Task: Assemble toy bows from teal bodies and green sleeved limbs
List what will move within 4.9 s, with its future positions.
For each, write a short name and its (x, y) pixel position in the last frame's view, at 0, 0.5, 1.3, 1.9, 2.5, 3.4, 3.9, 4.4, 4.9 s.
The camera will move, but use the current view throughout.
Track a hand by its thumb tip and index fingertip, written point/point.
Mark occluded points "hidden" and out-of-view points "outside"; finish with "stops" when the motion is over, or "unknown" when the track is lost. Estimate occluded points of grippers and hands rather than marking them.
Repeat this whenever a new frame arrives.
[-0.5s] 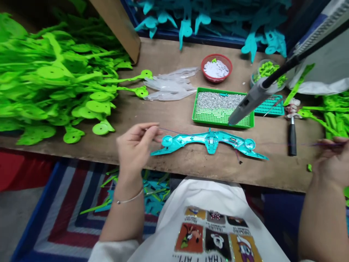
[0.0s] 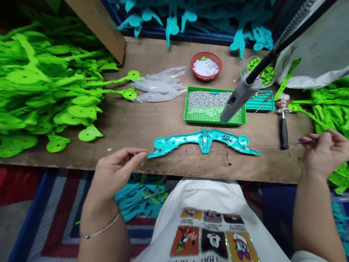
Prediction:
thin red and blue wire harness: (225, 152) (225, 154) (215, 153) (190, 166) (191, 159) (230, 153) (224, 158) (258, 155) (258, 153)
left hand: (146, 155)/(145, 153) (158, 179)/(162, 181) (152, 151)/(155, 147) (161, 161)/(167, 159) (173, 163)/(178, 163) (150, 153)/(152, 150) (168, 188)/(177, 184) (206, 154)/(201, 154) (199, 147)/(196, 142)
right hand: (322, 136)/(331, 132) outside (247, 159)/(243, 154) (196, 170)/(188, 150) (202, 156)/(194, 156) (348, 146)/outside (292, 136)/(326, 124) (206, 158)/(204, 144) (223, 139)/(219, 140)

